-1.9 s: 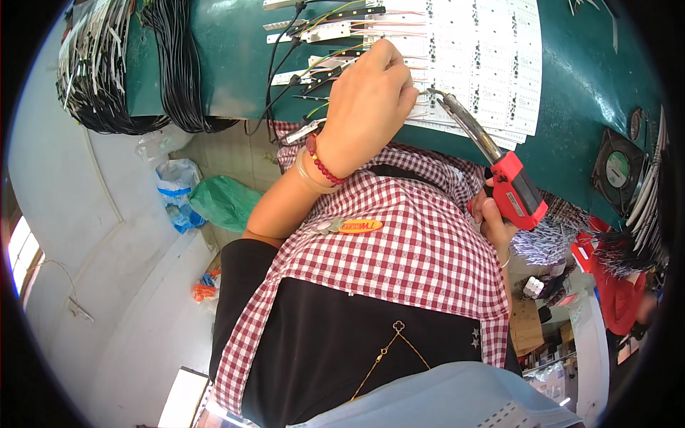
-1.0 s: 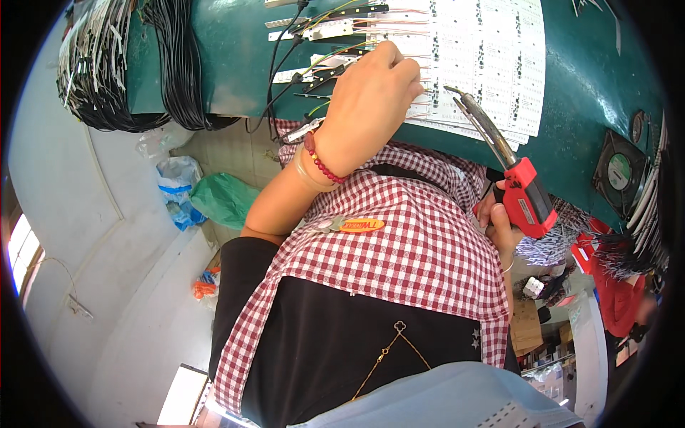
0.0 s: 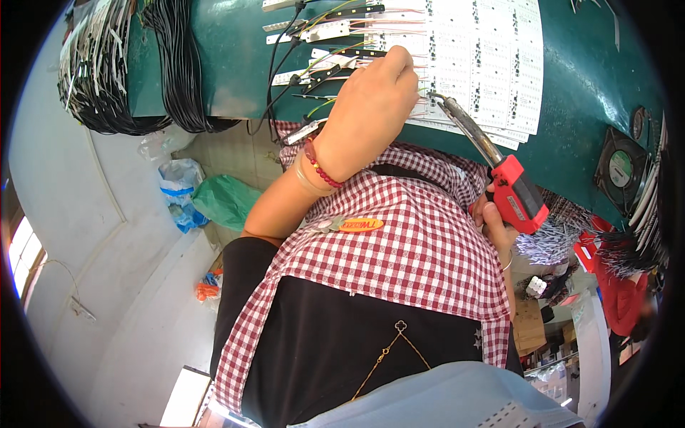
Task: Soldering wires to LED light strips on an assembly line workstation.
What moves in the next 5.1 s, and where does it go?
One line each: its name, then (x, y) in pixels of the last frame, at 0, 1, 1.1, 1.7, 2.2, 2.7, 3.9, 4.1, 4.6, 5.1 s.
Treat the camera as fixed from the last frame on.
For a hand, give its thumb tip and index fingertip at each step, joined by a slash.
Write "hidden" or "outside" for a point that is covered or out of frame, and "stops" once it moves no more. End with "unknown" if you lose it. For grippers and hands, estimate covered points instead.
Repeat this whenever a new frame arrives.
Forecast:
red soldering gun: (507, 177) (512, 180) (512, 180) (509, 184) (537, 174) (571, 175) (576, 114) (578, 123) (563, 125) (531, 134)
black cable with yellow and green leads: hidden hidden hidden hidden hidden (166, 33) (333, 129) (337, 134) (442, 114) (294, 33)
left hand: (412, 93)/(407, 88) (410, 94)/(409, 91) (411, 95)/(409, 91) (412, 90)/(408, 90) (385, 55)/(377, 45) (165, 27)/(156, 38) (487, 130)/(491, 124) (482, 141)/(482, 139) (472, 131)/(471, 133) (406, 46)/(398, 44)
right hand: (487, 203)/(490, 183) (487, 206)/(491, 183) (487, 205)/(492, 182) (481, 206)/(485, 189) (510, 199)/(514, 171) (546, 189)/(549, 162) (507, 131)/(526, 119) (508, 135)/(523, 127) (494, 142)/(527, 114) (508, 162)/(509, 137)

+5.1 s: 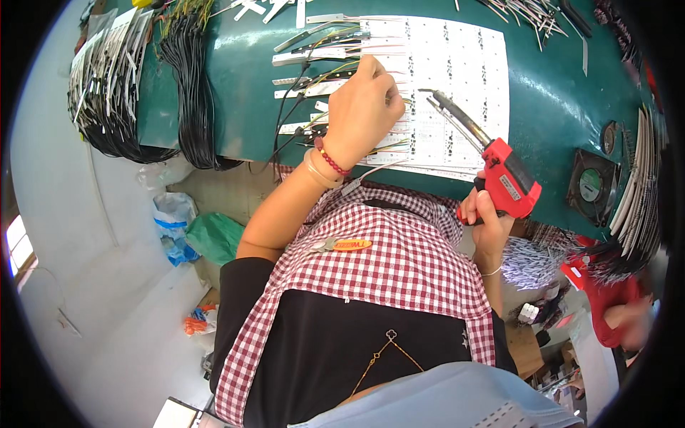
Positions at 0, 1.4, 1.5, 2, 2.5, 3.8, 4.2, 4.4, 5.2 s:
red soldering gun: (500, 165) (486, 175) (485, 175) (481, 179) (497, 180) (491, 177) (483, 174) (487, 175) (489, 177)
black cable with yellow and green leads: (303, 83) (300, 87) (299, 88) (299, 88) (298, 94) stops
right hand: (481, 191)/(482, 171) (466, 199)/(469, 185) (466, 199)/(469, 185) (462, 202)/(462, 200) (474, 203)/(477, 183) (470, 201)/(472, 179) stops

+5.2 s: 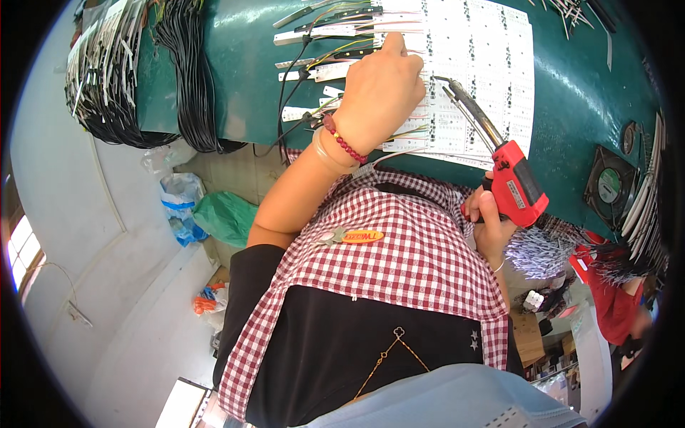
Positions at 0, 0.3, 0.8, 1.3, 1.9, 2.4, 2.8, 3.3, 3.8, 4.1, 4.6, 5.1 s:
red soldering gun: (510, 168) (510, 168) (567, 152) (588, 171) (600, 178) (603, 168) (591, 150) (545, 117) (519, 140) (509, 146) (505, 149) (513, 152)
black cable with yellow and green leads: hidden hidden hidden (194, 37) (182, 39) (249, 31) (365, 41) (313, 36) (307, 40) stops
left hand: (413, 77)/(407, 78) (411, 76)/(403, 75) (387, 77)/(375, 39) (193, 40)/(178, 47) (181, 46)/(184, 60) (89, 18)/(106, 6) (444, 42)/(450, 53) (409, 41)/(404, 37) (409, 54)/(400, 54) stops
right hand: (484, 191)/(487, 172) (488, 191)/(491, 172) (548, 165)/(548, 139) (570, 186)/(567, 160) (580, 186)/(579, 162) (583, 184)/(583, 157) (564, 170)/(561, 143) (521, 148)/(521, 122) (497, 172)/(498, 149) (486, 173)/(490, 155) (481, 176)/(480, 162) (489, 179)/(490, 157)

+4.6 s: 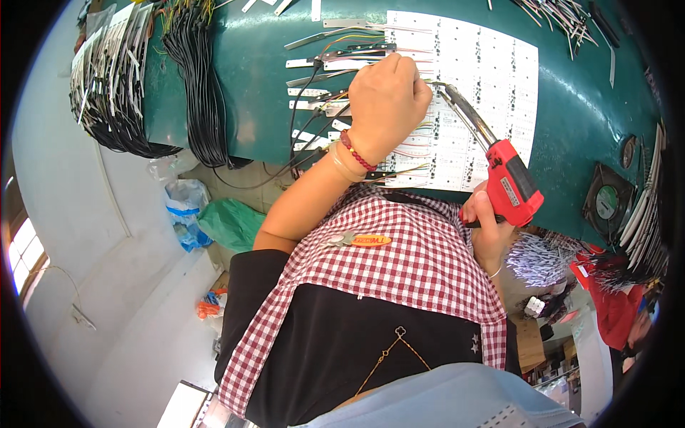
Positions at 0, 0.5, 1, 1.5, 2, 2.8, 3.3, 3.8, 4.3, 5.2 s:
red soldering gun: (504, 167) (511, 170) (509, 162) (507, 164) (506, 167) (539, 172) (542, 188) (563, 179) (565, 162) (539, 131)
black cable with yellow and green leads: hidden hidden hidden hidden hidden hidden hidden (188, 40) (336, 65) (402, 168)
left hand: (417, 83)/(410, 85) (415, 81)/(411, 80) (415, 79)/(410, 79) (414, 78)/(410, 78) (415, 83)/(411, 83) (418, 81)/(414, 78) (270, 32)/(257, 24) (181, 44)/(174, 50) (398, 44)/(393, 52) (464, 157)/(459, 156)
right hand: (480, 193)/(480, 179) (488, 195)/(489, 175) (485, 188)/(487, 175) (482, 191)/(484, 176) (483, 194)/(487, 175) (514, 191)/(513, 168) (519, 198)/(519, 174) (541, 193)/(540, 169) (538, 182)/(538, 155) (489, 162)/(509, 138)

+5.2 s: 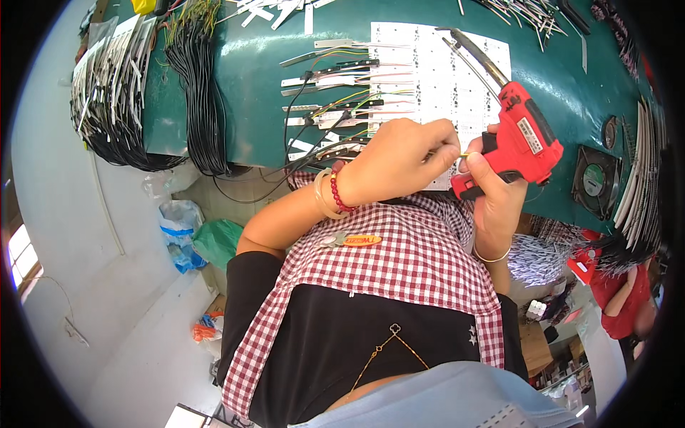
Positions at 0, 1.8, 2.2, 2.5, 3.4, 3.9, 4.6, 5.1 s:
red soldering gun: (517, 118) (501, 115) (502, 116) (498, 117) (499, 119) (505, 119) (495, 113) (529, 118)
black cable with yellow and green leads: (391, 166) (308, 75) stops
left hand: (449, 151)/(444, 151) (402, 60)/(391, 64) (400, 60)/(392, 62) (402, 60)/(390, 64) (406, 59)/(398, 60) stops
right hand: (472, 152)/(490, 129) (483, 152)/(486, 142) (484, 151)/(488, 140) (481, 154)/(486, 145) (480, 154)/(484, 143) (485, 154)/(489, 138) (477, 147)/(481, 141) (514, 146)/(507, 128)

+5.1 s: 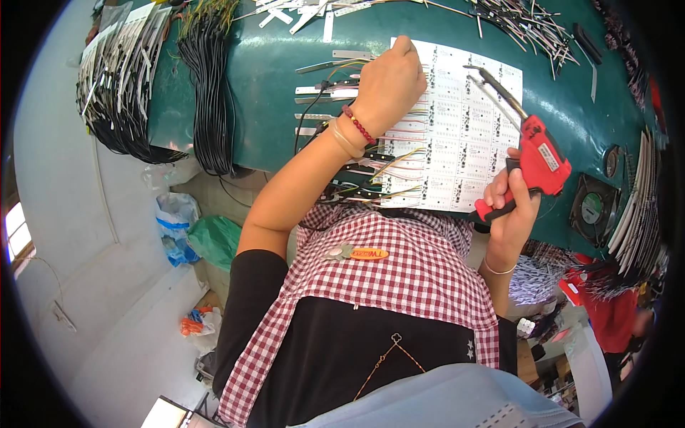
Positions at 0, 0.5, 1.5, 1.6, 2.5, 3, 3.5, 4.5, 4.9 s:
red soldering gun: (534, 143) (546, 180) (564, 205) (564, 206) (564, 190) (569, 189) (569, 183) (569, 185) (572, 195)
left hand: (419, 71)/(411, 74) (336, 58)/(334, 48) outside outside outside outside outside outside outside
right hand: (518, 170)/(512, 151) (529, 196)/(527, 177) (543, 216)/(546, 193) (544, 218)/(547, 196) (542, 204)/(547, 184) (547, 200)/(552, 180) (549, 196)/(552, 179) (548, 198)/(551, 183) (550, 203)/(553, 190)

